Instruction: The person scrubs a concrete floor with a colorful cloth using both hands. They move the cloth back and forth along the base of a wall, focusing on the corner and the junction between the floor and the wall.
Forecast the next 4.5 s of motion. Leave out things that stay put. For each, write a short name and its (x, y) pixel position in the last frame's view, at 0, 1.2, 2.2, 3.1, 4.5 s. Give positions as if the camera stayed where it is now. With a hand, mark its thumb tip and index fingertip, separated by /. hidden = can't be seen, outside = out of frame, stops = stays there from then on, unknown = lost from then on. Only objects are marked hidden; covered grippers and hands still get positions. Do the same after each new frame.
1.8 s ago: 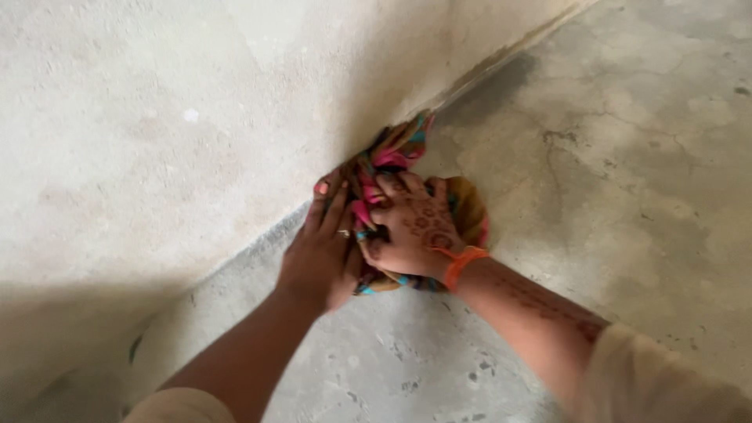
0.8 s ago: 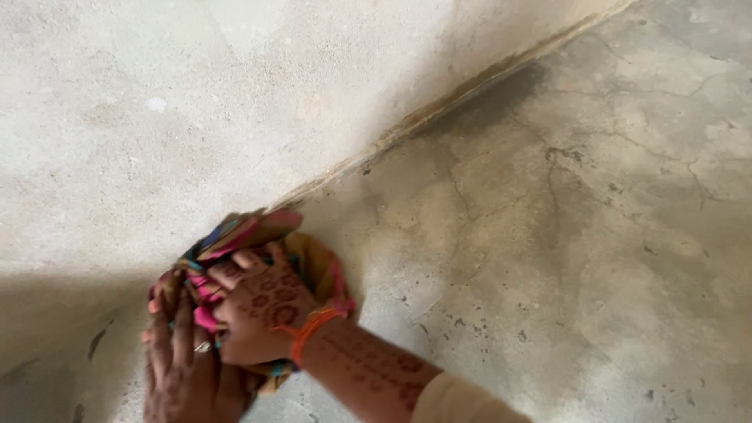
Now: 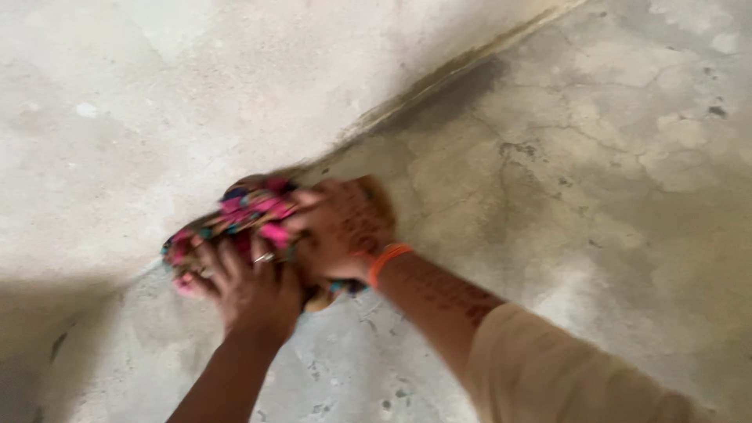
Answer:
colorful patterned cloth: (280, 241) (575, 188) (355, 230) (358, 275) (308, 320)
left hand: (297, 265)/(272, 235) (587, 227)/(541, 176) (355, 276)/(324, 242) (369, 337)/(329, 268) (302, 337)/(255, 291)
right hand: (300, 251)/(286, 228) (585, 197)/(586, 163) (352, 246)/(354, 221) (366, 321)/(363, 282) (302, 334)/(303, 297)

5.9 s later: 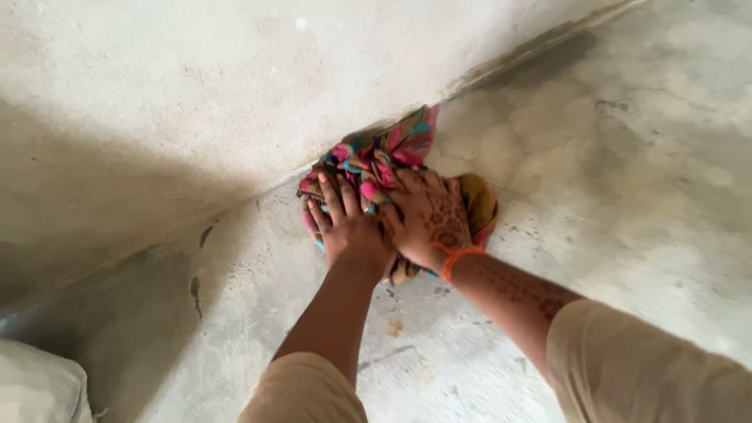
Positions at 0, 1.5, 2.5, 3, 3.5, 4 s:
colorful patterned cloth: (394, 197) (382, 215) (388, 216) (460, 257) (467, 218) (441, 158)
left hand: (385, 218)/(357, 185) (373, 228)/(335, 194) (388, 240)/(352, 202) (472, 282)/(425, 224) (469, 231)/(428, 193) (434, 162)/(404, 138)
right hand: (384, 206)/(390, 189) (369, 221)/(370, 208) (386, 234)/(383, 210) (465, 279)/(470, 240) (467, 227)/(470, 199) (435, 161)/(445, 146)

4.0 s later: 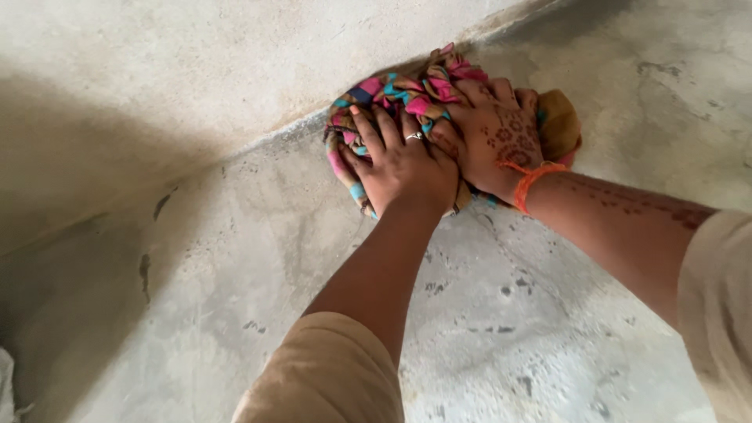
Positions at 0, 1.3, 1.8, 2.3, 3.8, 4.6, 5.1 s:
colorful patterned cloth: (444, 132) (516, 199) (543, 188) (506, 117) (534, 135) (604, 175) (553, 88)
left hand: (436, 135)/(401, 104) (518, 226)/(487, 166) (540, 203)/(505, 152) (498, 128)/(472, 91) (533, 153)/(510, 104) (593, 184)/(569, 133) (559, 98)/(516, 66)
right hand: (437, 135)/(450, 117) (525, 219)/(537, 198) (543, 192)/(555, 159) (507, 112)/(516, 100) (547, 148)/(551, 124) (610, 177)/(621, 156) (551, 83)/(560, 74)

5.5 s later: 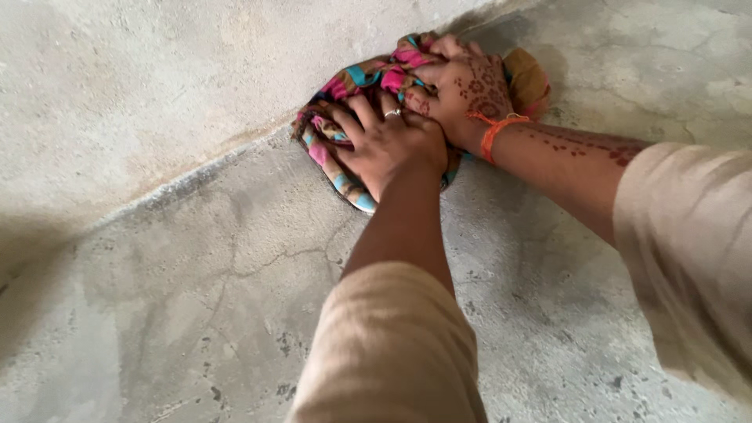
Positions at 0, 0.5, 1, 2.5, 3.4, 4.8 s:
colorful patterned cloth: (409, 108) (422, 120) (520, 217) (540, 128) (505, 60) (710, 239)
left hand: (409, 120)/(375, 94) (424, 123)/(395, 88) (517, 234)/(487, 174) (538, 134)/(506, 89) (504, 60)/(478, 41) (709, 270)/(676, 201)
right hand: (409, 97)/(417, 75) (430, 113)/(440, 99) (535, 224)/(543, 201) (540, 123)/(555, 98) (504, 52)/(510, 19) (734, 261)/(745, 223)

